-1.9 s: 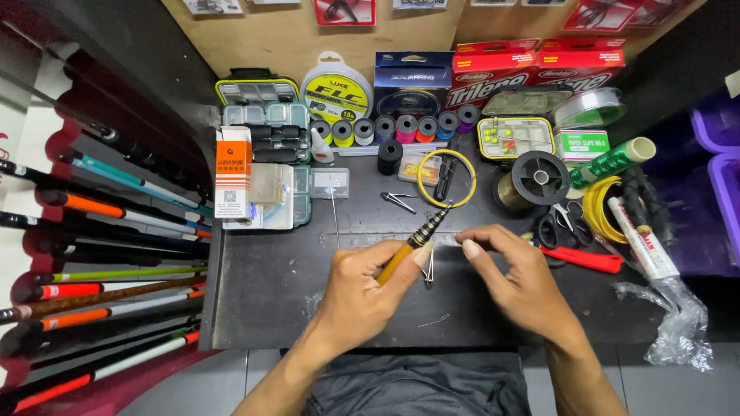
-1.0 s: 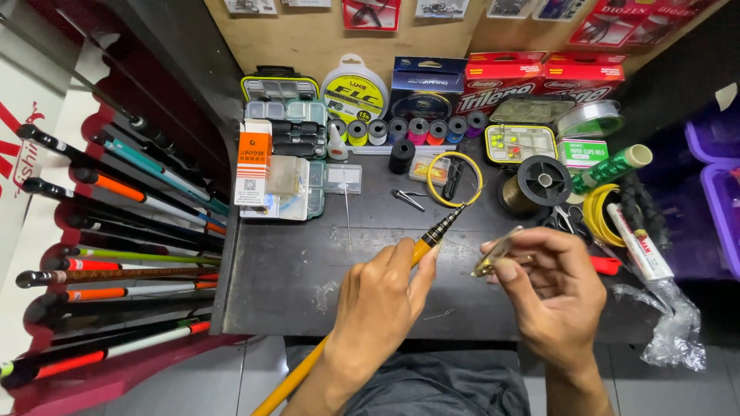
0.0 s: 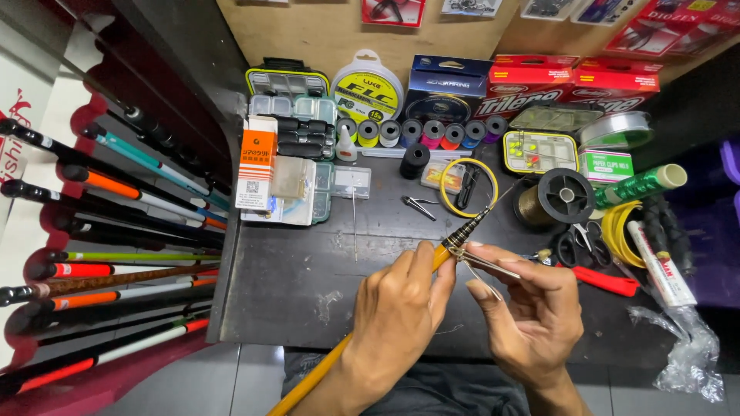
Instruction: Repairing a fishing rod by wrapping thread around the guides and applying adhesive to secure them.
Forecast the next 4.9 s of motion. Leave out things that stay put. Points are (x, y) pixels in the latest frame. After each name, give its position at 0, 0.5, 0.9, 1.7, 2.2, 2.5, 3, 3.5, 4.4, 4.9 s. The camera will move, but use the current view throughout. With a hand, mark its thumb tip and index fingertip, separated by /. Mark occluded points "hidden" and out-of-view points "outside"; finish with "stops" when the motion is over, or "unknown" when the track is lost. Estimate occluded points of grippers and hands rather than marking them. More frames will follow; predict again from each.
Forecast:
yellow telescopic fishing rod: (441, 254) (444, 253) (444, 253) (418, 257) (435, 270) (435, 266) (468, 260) stops
silver nail clipper: (481, 266) (485, 257) (487, 256) (482, 275) (479, 286) (494, 291) stops
left hand: (454, 261)/(430, 268) (458, 262)/(434, 270) (457, 261)/(436, 266) (429, 266)/(411, 297) (451, 280)/(423, 313) (451, 275)/(425, 311) (487, 267)/(452, 303) (499, 296)/(466, 266) (488, 290)/(463, 266) (476, 279)/(469, 282)
right hand: (476, 289)/(507, 269) (482, 291)/(515, 266) (484, 290)/(515, 268) (460, 281)/(468, 263) (453, 290)/(470, 292) (479, 270)/(476, 282) (526, 299)/(509, 287) (588, 303)/(582, 307) stops

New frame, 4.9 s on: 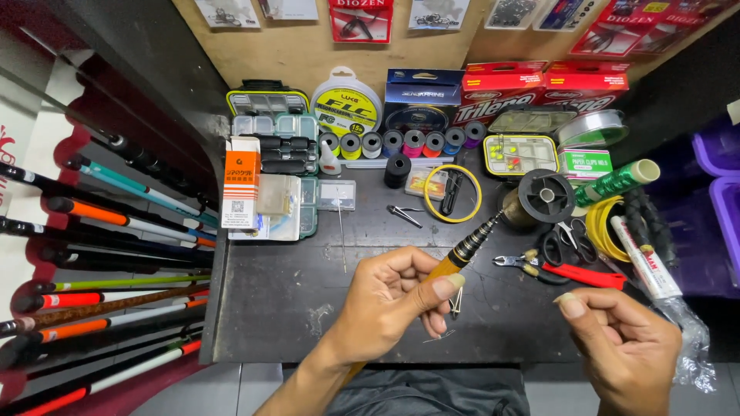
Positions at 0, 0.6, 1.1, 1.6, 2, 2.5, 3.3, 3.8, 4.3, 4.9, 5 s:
yellow telescopic fishing rod: (449, 266) (452, 267) (459, 268) (461, 262) (468, 253) (402, 272) (330, 299) (337, 294) (331, 299) (419, 283) (432, 281)
thin strand of thread: hidden hidden hidden hidden hidden (476, 273) (378, 317) (377, 317) (376, 316) (476, 286) (480, 283)
left hand: (454, 287)/(449, 290) (463, 291)/(441, 280) (459, 284)/(460, 287) (458, 276)/(448, 254) (456, 272)/(461, 255) (398, 289)/(395, 275) (337, 313)/(320, 296) (344, 309)/(327, 292) (340, 313)/(322, 296) (415, 302)/(413, 284) (426, 298)/(425, 282)
right hand: (568, 300)/(563, 305) (573, 300)/(568, 305) (570, 299)/(564, 306) (561, 298)/(554, 300) (558, 297)/(551, 301) (493, 300)/(478, 292) (418, 256)/(423, 252) (553, 274)/(553, 277) (432, 338)/(411, 309) (502, 303)/(504, 299) (508, 303)/(509, 301)

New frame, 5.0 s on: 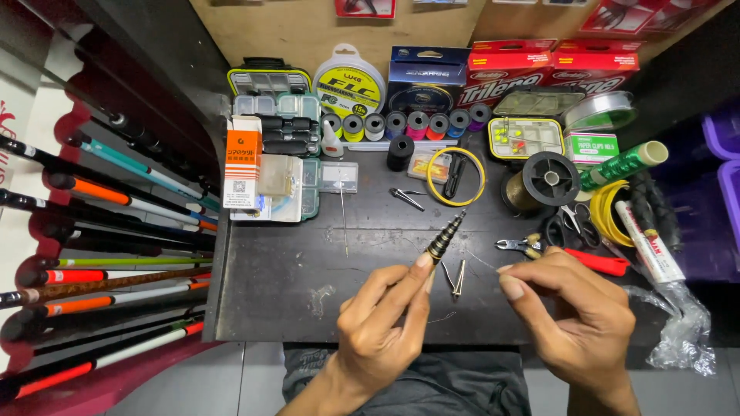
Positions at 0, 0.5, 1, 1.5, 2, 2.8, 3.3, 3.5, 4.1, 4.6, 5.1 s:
yellow telescopic fishing rod: (431, 257) (464, 249) (481, 260) (480, 257) (484, 258) (482, 256) (484, 258) (481, 255) (478, 256) (482, 254) (481, 264)
thin strand of thread: (480, 260) (495, 251) (492, 279) (488, 306) (476, 307) (457, 307) hidden hidden hidden (496, 280) hidden
left hand: (425, 274)/(424, 256) (454, 266)/(459, 249) (479, 290)/(473, 264) (505, 321)/(469, 259) (458, 330)/(473, 262) (458, 329)/(472, 261) (452, 325)/(475, 266) (451, 327)/(472, 261) (459, 289)/(469, 260) (465, 277)/(476, 258) (471, 279)/(494, 263)
right hand: (507, 279)/(508, 277) (517, 264)/(517, 256) (465, 254)/(453, 257) (488, 291)/(484, 291) (490, 290)/(490, 288) (484, 307)/(478, 316) (485, 244)/(481, 247) (456, 277)/(453, 288) (485, 298)/(475, 305) (514, 271)/(517, 263) (519, 252)/(512, 241)

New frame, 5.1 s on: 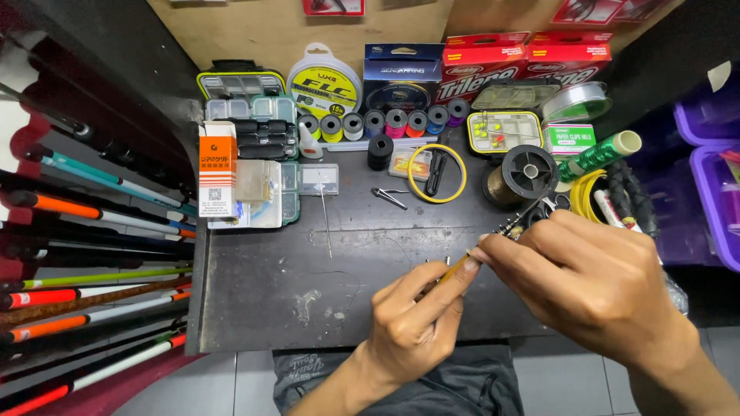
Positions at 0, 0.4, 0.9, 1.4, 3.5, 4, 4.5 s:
yellow telescopic fishing rod: (460, 265) (461, 265) (462, 265) (390, 255) (287, 228) (288, 232) (338, 268)
left hand: (452, 279)/(472, 263) (455, 279)/(477, 263) (453, 280)/(475, 262) (385, 281)/(382, 261) (289, 248)/(276, 229) (289, 253)/(278, 234) (339, 291)/(332, 271)
right hand: (497, 251)/(489, 241) (486, 246)/(490, 241) (478, 242)/(487, 235) (576, 162)/(579, 153) unknown

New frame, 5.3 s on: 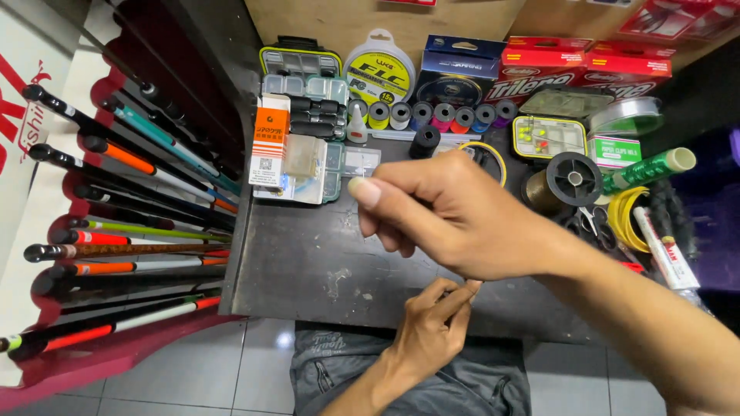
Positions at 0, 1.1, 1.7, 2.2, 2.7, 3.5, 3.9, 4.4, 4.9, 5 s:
yellow telescopic fishing rod: (472, 283) (497, 266) (467, 253) (430, 226) (407, 217) (342, 231) (334, 240) (363, 241) (348, 234) (352, 236)
thin strand of thread: hidden hidden hidden hidden hidden (373, 216) (368, 221) (391, 223) (551, 205) (570, 215)
left hand: (463, 300)/(479, 282) (468, 305)/(473, 308) (450, 275)/(462, 255) (424, 250)/(425, 225) (404, 240)/(402, 217) (343, 252)/(332, 230) (336, 257)/(329, 239) (364, 261)/(357, 240) (348, 254)/(340, 231) (351, 256)/(342, 234)
right hand: (361, 192)/(373, 240) (347, 271)/(353, 258) (513, 356)/(521, 365) unknown

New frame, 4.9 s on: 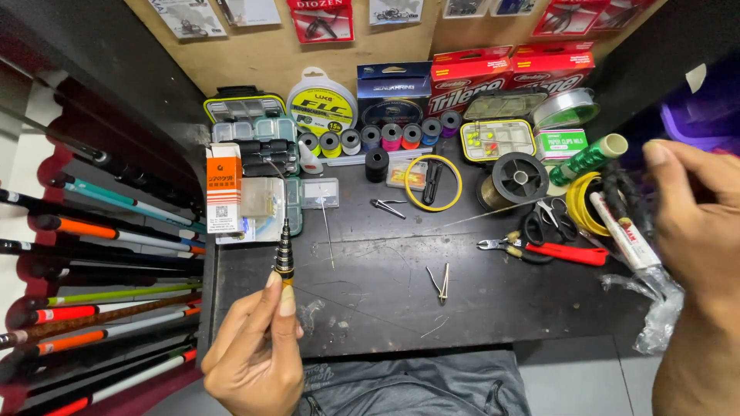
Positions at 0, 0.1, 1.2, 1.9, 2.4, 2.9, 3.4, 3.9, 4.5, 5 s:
yellow telescopic fishing rod: (284, 277) (288, 279) (417, 275) (415, 274) (414, 271) (412, 268) (417, 275) (415, 280) (419, 269) (431, 261)
thin strand of thread: (480, 216) (498, 223) (335, 286) (401, 262) (451, 244) (458, 251) (459, 251) (472, 234) hidden hidden
left hand: (289, 296)/(274, 277) (291, 298)/(277, 279) (411, 299)/(409, 277) (406, 300)/(407, 278) (406, 295)/(406, 273) (406, 290)/(406, 268) (409, 300)/(411, 276) (405, 299)/(390, 254) (427, 291)/(417, 285) (447, 292)/(431, 266)
right hand: (659, 145)/(653, 148) (712, 151)/(689, 165) (519, 295)/(512, 257) (462, 295)/(387, 285) (496, 256)/(460, 185) (455, 288)/(480, 200) (469, 282)/(476, 205) (486, 283)/(482, 202) (494, 270)/(491, 195) (505, 265)/(495, 192)

